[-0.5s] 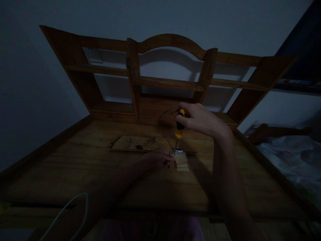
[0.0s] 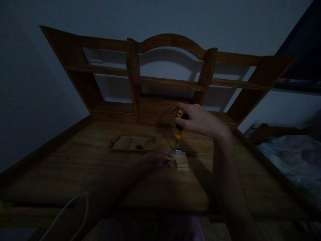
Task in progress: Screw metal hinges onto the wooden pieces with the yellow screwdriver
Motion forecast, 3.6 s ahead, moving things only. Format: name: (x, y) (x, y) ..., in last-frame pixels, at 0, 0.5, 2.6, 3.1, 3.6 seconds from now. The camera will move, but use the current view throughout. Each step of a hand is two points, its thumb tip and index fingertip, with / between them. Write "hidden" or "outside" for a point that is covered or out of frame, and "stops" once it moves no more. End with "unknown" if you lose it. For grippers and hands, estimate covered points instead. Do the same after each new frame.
right hand: (176, 118)/(173, 116) (175, 117)/(174, 116) (172, 112)/(175, 115) (178, 119)/(172, 116) (177, 118)/(173, 115)

